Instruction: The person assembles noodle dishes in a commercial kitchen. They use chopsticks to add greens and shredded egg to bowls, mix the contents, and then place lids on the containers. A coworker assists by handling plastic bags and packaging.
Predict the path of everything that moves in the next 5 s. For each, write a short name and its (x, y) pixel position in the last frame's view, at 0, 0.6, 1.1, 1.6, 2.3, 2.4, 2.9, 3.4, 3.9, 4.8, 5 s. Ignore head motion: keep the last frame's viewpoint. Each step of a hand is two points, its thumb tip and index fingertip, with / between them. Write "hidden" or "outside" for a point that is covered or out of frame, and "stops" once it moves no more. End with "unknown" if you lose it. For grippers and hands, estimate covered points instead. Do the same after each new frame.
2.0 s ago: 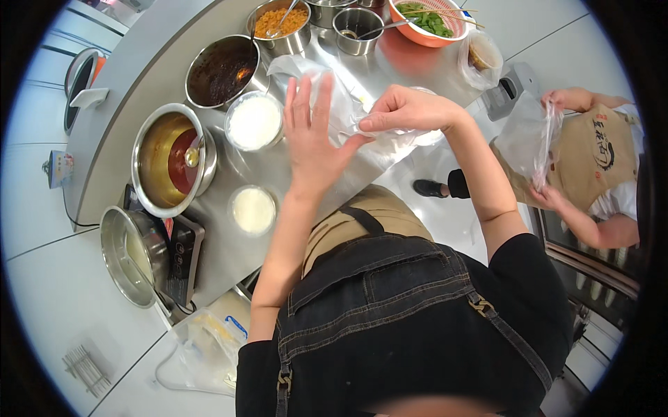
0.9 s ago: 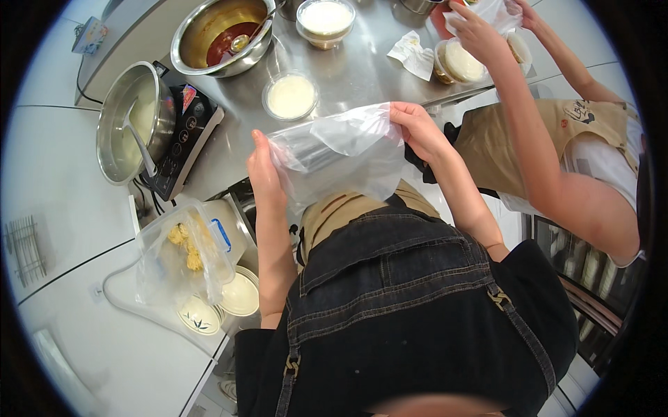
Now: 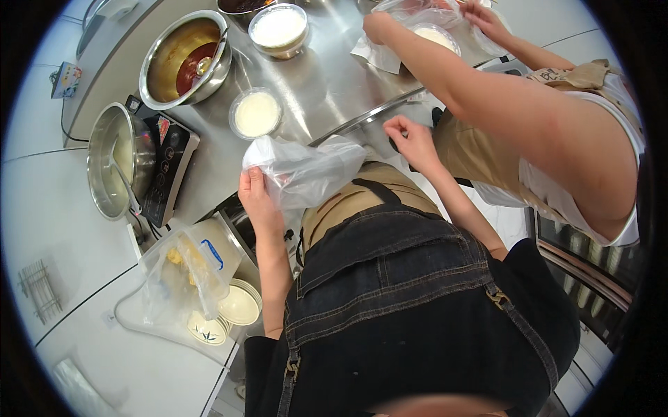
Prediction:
clear plastic bag: (303, 170) (312, 144) (329, 143) (320, 145) (324, 146) (328, 144) (340, 97) (333, 89) (333, 87) (327, 83) (327, 83)
small lidded plastic container: (256, 114) (256, 114) (256, 114) (256, 114) (256, 114) (256, 114) (256, 114) (256, 114) (256, 114) (241, 122) (230, 123)
left hand: (256, 166)/(267, 158) (243, 163)/(244, 157) (298, 153)/(305, 151) (303, 144)/(301, 143) (267, 164)/(272, 155) (263, 161)/(271, 151) (296, 112)/(290, 107) (338, 135)/(337, 120) (325, 108)/(314, 85) (231, 139)/(229, 141) (225, 122)/(207, 121)
right hand: (384, 132)/(384, 130) (324, 123)/(336, 125) (340, 142)/(355, 144) (338, 141)/(334, 115) (366, 111)/(361, 110) (373, 105)/(369, 106) (373, 71)/(377, 65) (328, 83)/(321, 79) (345, 98)/(334, 75) (257, 104)/(256, 94) (299, 40)/(303, 39)

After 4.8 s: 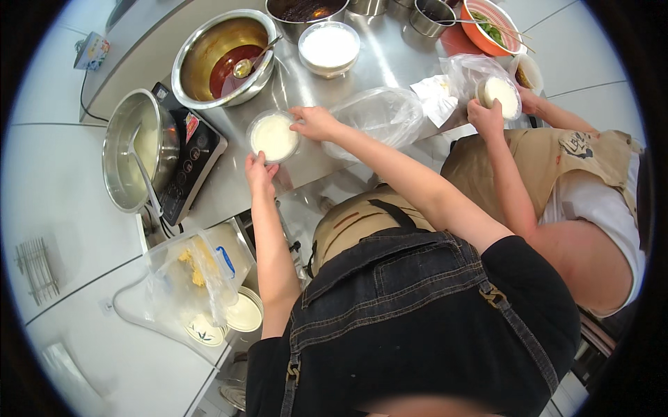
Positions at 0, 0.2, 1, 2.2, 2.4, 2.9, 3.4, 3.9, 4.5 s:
clear plastic bag: (376, 120) (376, 120) (376, 120) (378, 106) (390, 115) (414, 106) (387, 34) (356, 58) (354, 39)
large lidded takeaway bowl: (329, 49) (329, 49) (367, 86) (352, 81) stops
small lidded plastic container: (273, 137) (264, 138) stops
left hand: (261, 151)/(256, 151) (259, 136)/(240, 131) (342, 69)/(338, 77) (331, 98)/(331, 108) (334, 120)/(328, 128) (342, 48)/(351, 62) (308, 41)/(317, 50) (286, 50)/(299, 65) (281, 46)/(295, 44)
right hand: (294, 123)/(293, 111) (348, 65)/(351, 64) (396, 63)/(385, 67) (413, 87)/(411, 84) (428, 104)/(427, 98) (444, 39)/(431, 35) outside outside outside

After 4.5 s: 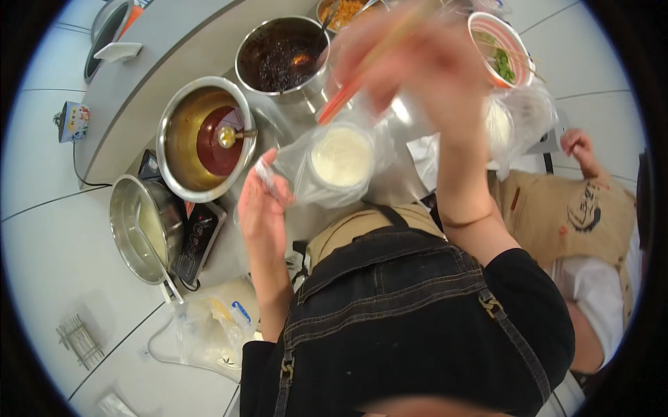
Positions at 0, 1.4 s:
clear plastic bag: (334, 160) (340, 185)
left hand: (252, 181)/(270, 153) (339, 131)/(342, 129)
right hand: (392, 52)/(374, 44) (348, 126)/(340, 108)

